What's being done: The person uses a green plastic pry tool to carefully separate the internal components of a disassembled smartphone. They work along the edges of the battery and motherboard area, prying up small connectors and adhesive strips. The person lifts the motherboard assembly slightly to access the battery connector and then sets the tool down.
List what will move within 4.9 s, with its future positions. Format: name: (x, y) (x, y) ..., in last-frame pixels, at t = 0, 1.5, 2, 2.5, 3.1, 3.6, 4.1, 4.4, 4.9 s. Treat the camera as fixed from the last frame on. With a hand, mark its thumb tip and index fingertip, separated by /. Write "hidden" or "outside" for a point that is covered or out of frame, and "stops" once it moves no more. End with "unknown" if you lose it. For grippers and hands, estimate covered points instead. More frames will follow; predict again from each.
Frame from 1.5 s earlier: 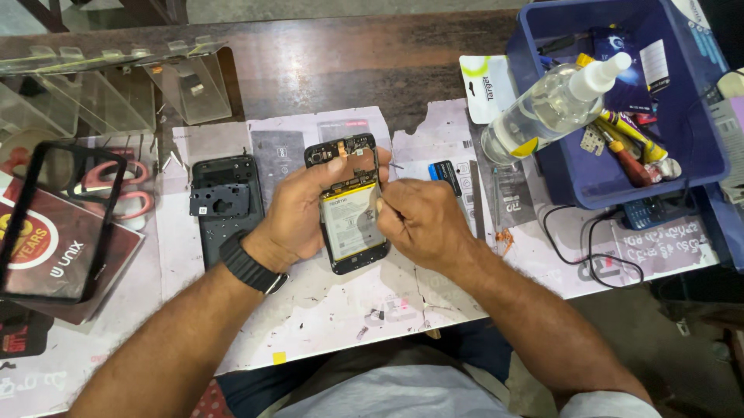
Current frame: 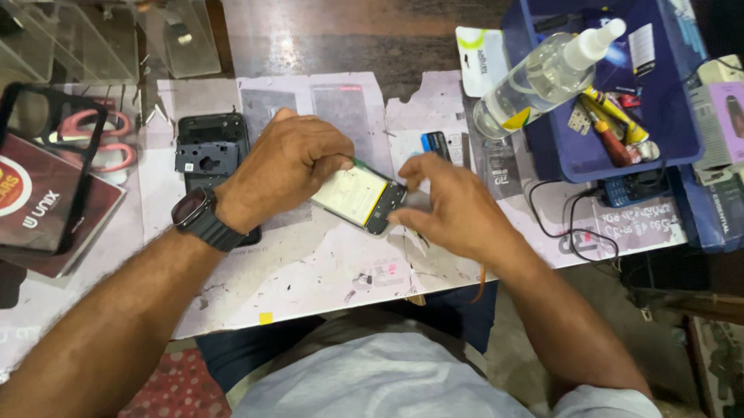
right hand: (395, 217)/(402, 176) (371, 180)/(373, 180) (370, 181)/(373, 176) (374, 183)/(374, 177) (375, 184)/(374, 177) (375, 182)/(373, 177) (375, 183)/(373, 178) (374, 184)/(372, 179) (364, 222)/(370, 176)

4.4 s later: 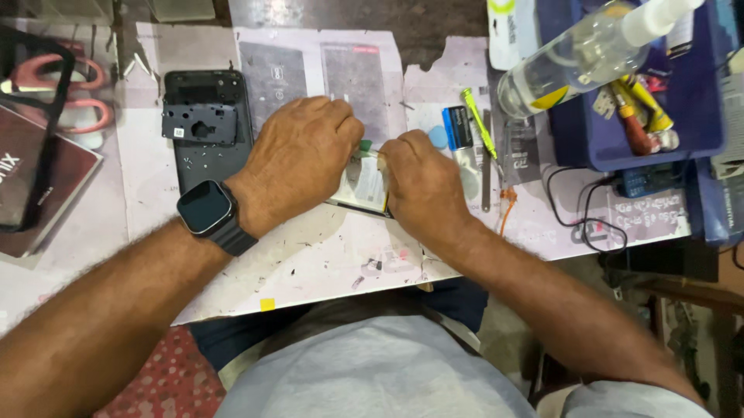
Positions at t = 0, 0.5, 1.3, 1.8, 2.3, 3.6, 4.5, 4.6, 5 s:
opened smartphone with exposed battery: (348, 178) (349, 177) (351, 178) (351, 177) (344, 177) (344, 174) (335, 180) stops
left hand: (348, 147)/(347, 144) (360, 150)/(361, 147) (360, 156)/(362, 153) (364, 152)/(367, 151) (365, 153)/(366, 147) (367, 153)/(365, 143) (339, 148)/(342, 146) (334, 148)/(340, 149) (325, 146)/(335, 146)
right hand: (388, 161)/(387, 156) (376, 203)/(386, 152) (376, 218)/(397, 159) (386, 159)/(391, 155) (385, 160)/(391, 158) (386, 160)/(387, 154) (375, 161)/(381, 160) (375, 160)/(381, 159) (358, 172)/(366, 152)

